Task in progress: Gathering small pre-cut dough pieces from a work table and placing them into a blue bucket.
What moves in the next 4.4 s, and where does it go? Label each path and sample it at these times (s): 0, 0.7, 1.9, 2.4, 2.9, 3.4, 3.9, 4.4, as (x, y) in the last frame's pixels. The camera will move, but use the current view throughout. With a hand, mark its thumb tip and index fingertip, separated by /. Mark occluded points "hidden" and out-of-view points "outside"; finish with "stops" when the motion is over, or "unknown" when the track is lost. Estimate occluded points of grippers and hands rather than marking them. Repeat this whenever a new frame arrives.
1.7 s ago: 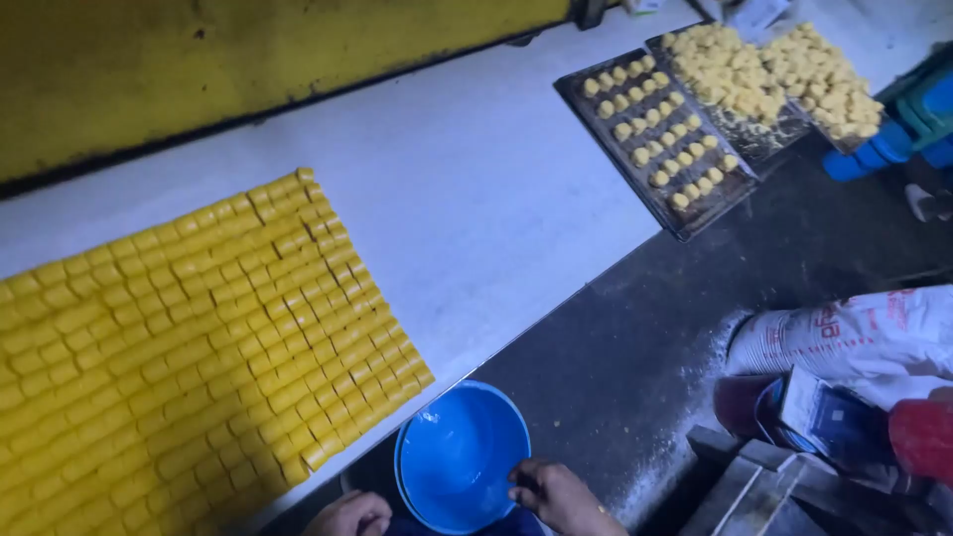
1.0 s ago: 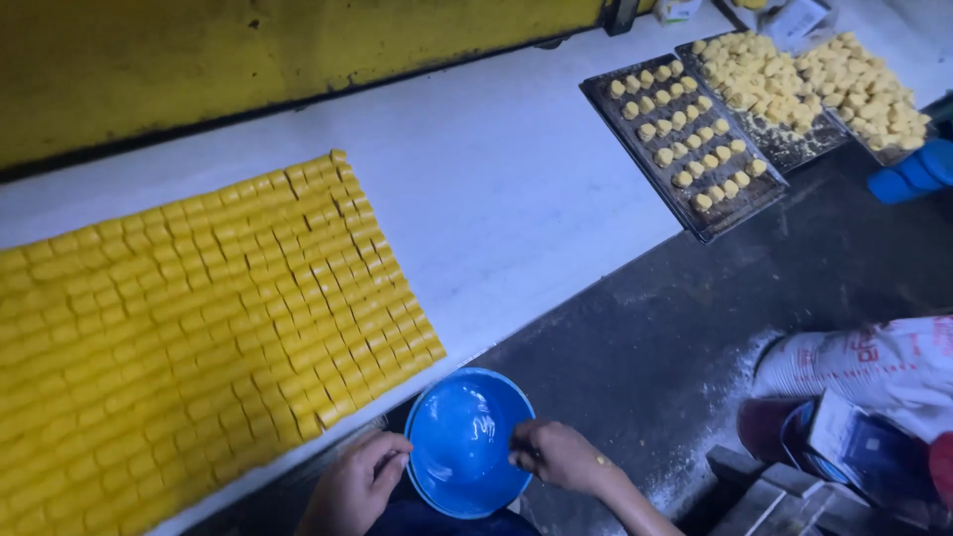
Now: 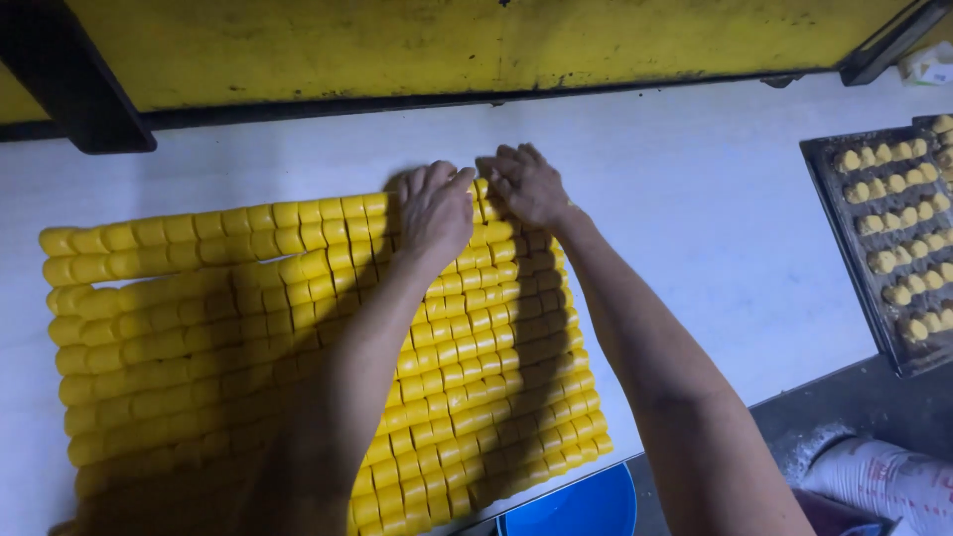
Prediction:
handful of yellow dough pieces: (499, 208) (481, 200) (438, 267) (445, 317) (454, 321) (464, 336) (467, 347) outside
left hand: (469, 197)/(472, 176) (472, 201)/(475, 180) (439, 243)/(435, 237) (413, 277)/(431, 256) (452, 281)/(465, 272) (459, 293)/(467, 272) (457, 305)/(466, 275) outside/(656, 493)
right hand: (491, 175)/(486, 164) (486, 227)/(492, 197) (497, 272)/(501, 237) (513, 219)/(523, 200) (489, 316)/(492, 269) (526, 278)/(533, 258) (546, 259)/(549, 241) outside/(628, 497)

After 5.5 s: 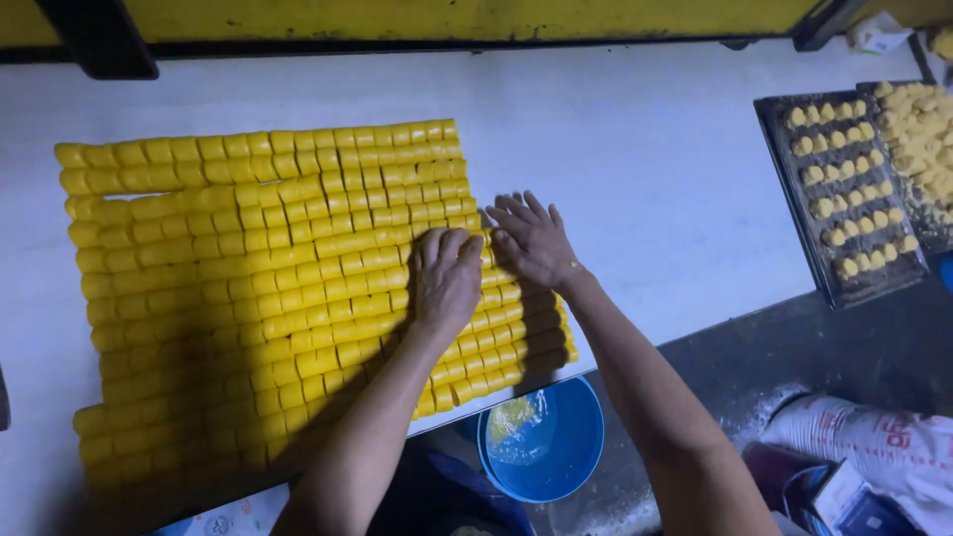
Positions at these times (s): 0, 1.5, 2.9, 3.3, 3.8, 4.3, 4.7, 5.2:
handful of yellow dough pieces: (491, 250) (469, 283) (473, 342) (476, 342) (470, 344) (590, 411) (530, 412) hidden
left hand: (478, 264)/(478, 243) (493, 276)/(471, 265) (489, 316)/(486, 317) (500, 315)/(499, 313) (496, 320)/(491, 303) (630, 423)/(603, 380) (564, 452)/(565, 426) (510, 373)/(513, 360)
right hand: (497, 233)/(486, 212) (498, 310)/(482, 270) (511, 352)/(506, 327) (536, 309)/(544, 295) (502, 316)/(503, 287) (656, 409)/(647, 383) (547, 425)/(548, 436) (538, 392)/(512, 335)

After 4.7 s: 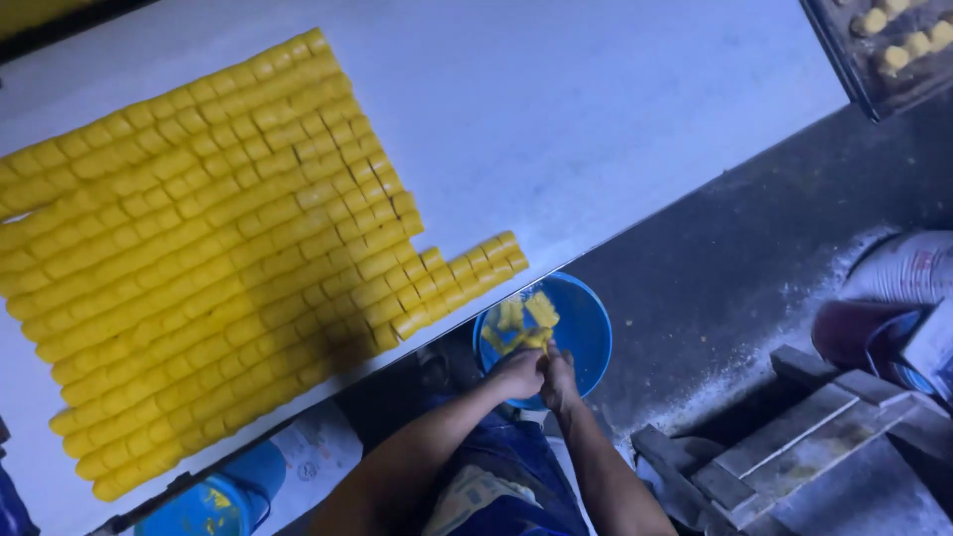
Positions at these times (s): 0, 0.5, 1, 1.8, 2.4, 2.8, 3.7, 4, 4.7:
small clump of yellow dough pieces: (503, 256) (484, 267) (574, 320) hidden hidden hidden hidden hidden hidden
handful of yellow dough pieces: (313, 67) (313, 67) (313, 67) (313, 67) (313, 67) (312, 85) (250, 145) (229, 140) (249, 180)
left hand: (548, 367)/(550, 341) (437, 307)/(436, 292) (421, 295)/(418, 277) (313, 256)/(309, 245) (270, 87)/(264, 61) (283, 96)/(273, 71) (221, 123)/(225, 120) (129, 102)/(188, 105) (201, 158)/(206, 127)
right hand: (554, 340)/(563, 350) (490, 316)/(446, 264) (561, 329)/(582, 315) (404, 204)/(398, 184) (269, 76)/(273, 61) (319, 113)/(309, 83) (320, 150)/(309, 124) (220, 96)/(252, 60) (323, 193)/(321, 167)

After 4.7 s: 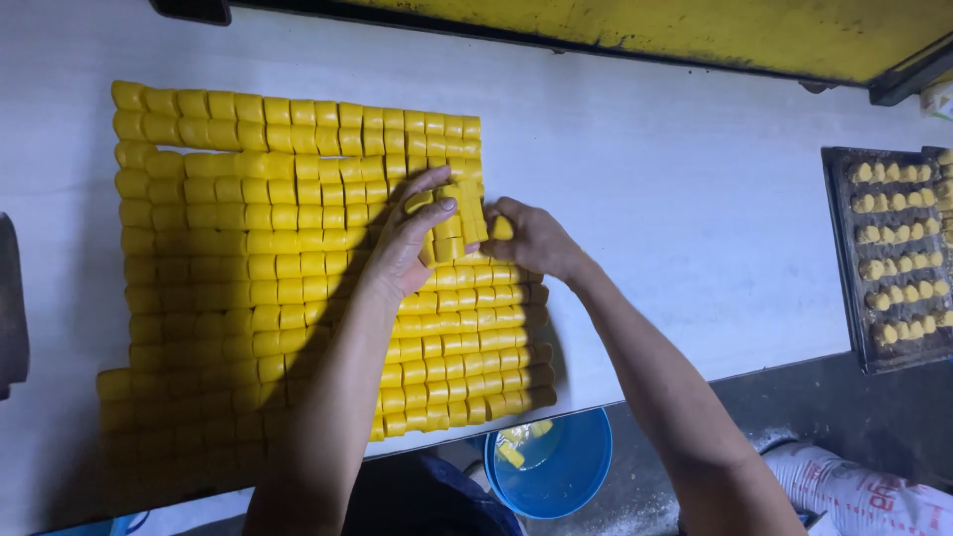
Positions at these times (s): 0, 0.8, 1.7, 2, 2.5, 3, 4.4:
handful of yellow dough pieces: (450, 220) (452, 277) (607, 470) (537, 443) hidden hidden hidden
handful of yellow dough pieces: hidden hidden (515, 341) (515, 341) (515, 341) (485, 298) (468, 349)
left hand: (459, 199)/(449, 164) (445, 255)/(464, 230) (671, 523)/(648, 443) (579, 520)/(568, 478) (490, 383)/(495, 370) (477, 318)/(483, 300) (501, 340)/(485, 319)
right hand: (480, 250)/(484, 225) (495, 283)/(496, 247) (653, 476)/(631, 444) (552, 457)/(537, 460) (585, 403)/(589, 377) (477, 317)/(485, 279) (480, 340)/(487, 302)

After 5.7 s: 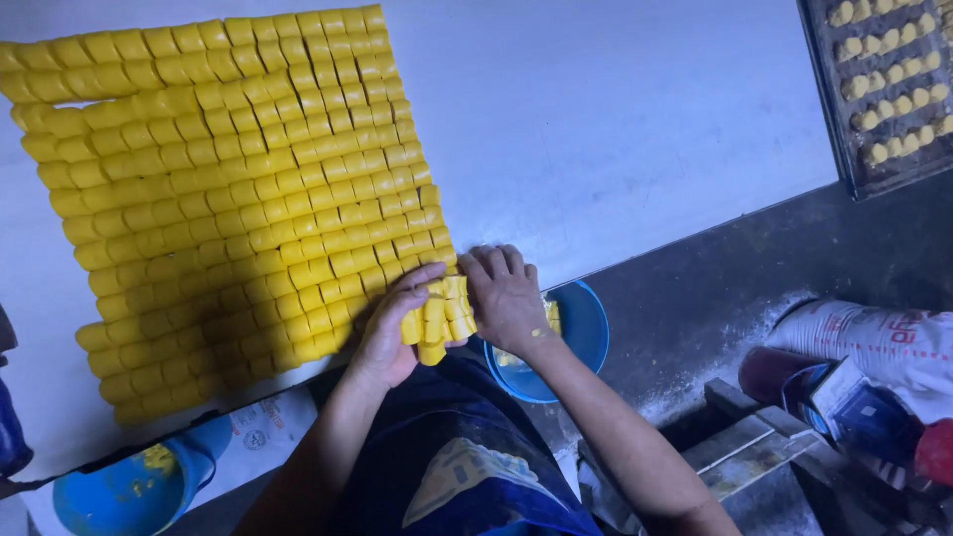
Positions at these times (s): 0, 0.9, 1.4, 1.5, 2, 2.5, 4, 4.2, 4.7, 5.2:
handful of yellow dough pieces: (438, 316) (540, 340) hidden hidden hidden hidden hidden hidden hidden hidden
handful of yellow dough pieces: (369, 45) (369, 45) (369, 45) (369, 45) (321, 37) (292, 38) (289, 125) (291, 127) (454, 174) (545, 363)
left hand: (423, 289)/(441, 264) (562, 364)/(552, 326) (300, 144)/(299, 120) (290, 93)/(282, 56) (308, 43)/(307, 20) (271, 8)/outside (278, 92)/(282, 83) (284, 93)/(284, 84) (462, 171)/(419, 117) (541, 353)/(532, 312)
right hand: (462, 301)/(459, 260) (559, 341)/(544, 340) (440, 170)/(434, 140) (373, 88)/(374, 54) (340, 57)/(331, 20) outside (355, 147)/(349, 115) (352, 167)/(354, 134) (508, 168)/(502, 137) (567, 350)/(542, 350)

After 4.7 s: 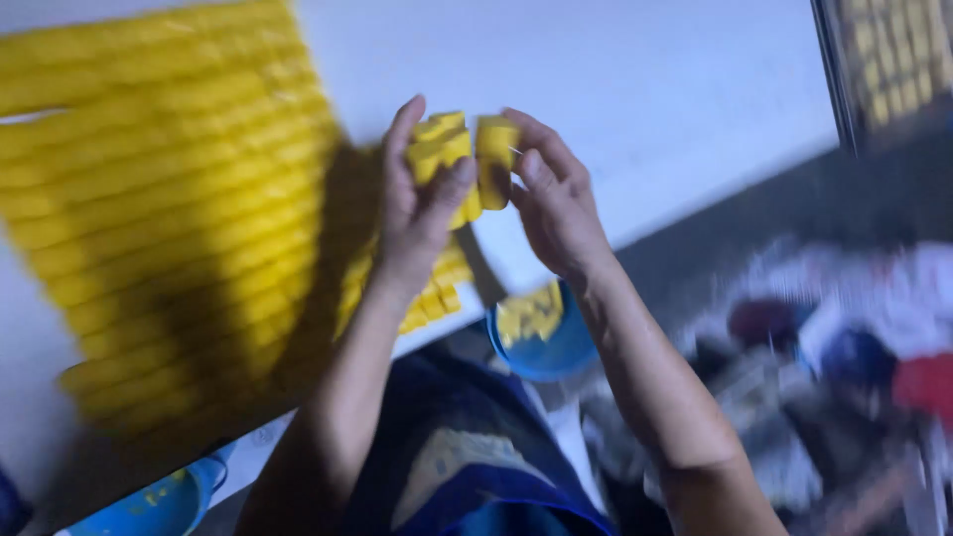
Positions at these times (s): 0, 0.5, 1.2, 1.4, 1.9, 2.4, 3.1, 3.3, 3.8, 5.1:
handful of yellow dough pieces: (459, 164) (557, 340) hidden hidden hidden hidden hidden hidden hidden hidden
handful of yellow dough pieces: hidden (382, 170) (382, 170) (363, 160) (345, 172) (353, 242) (349, 221) (352, 220) (315, 245) (361, 324)
left hand: (473, 164)/(414, 101) (561, 340)/(547, 297) (339, 180)/(332, 156) (335, 180)/(329, 159) (323, 174)/(306, 144) (342, 227)/(326, 205) (295, 212)/(284, 178) (334, 228)/(294, 176) (238, 247)/(268, 195) (314, 325)/(348, 299)
right hand: (523, 155)/(508, 116) (572, 319)/(548, 322) (347, 156)/(339, 122) (368, 210)/(352, 148) (396, 126)/(409, 105) (368, 242)/(370, 187) (349, 230)/(328, 184) (349, 231)/(340, 160) (370, 175)/(354, 139) (429, 329)/(428, 301)

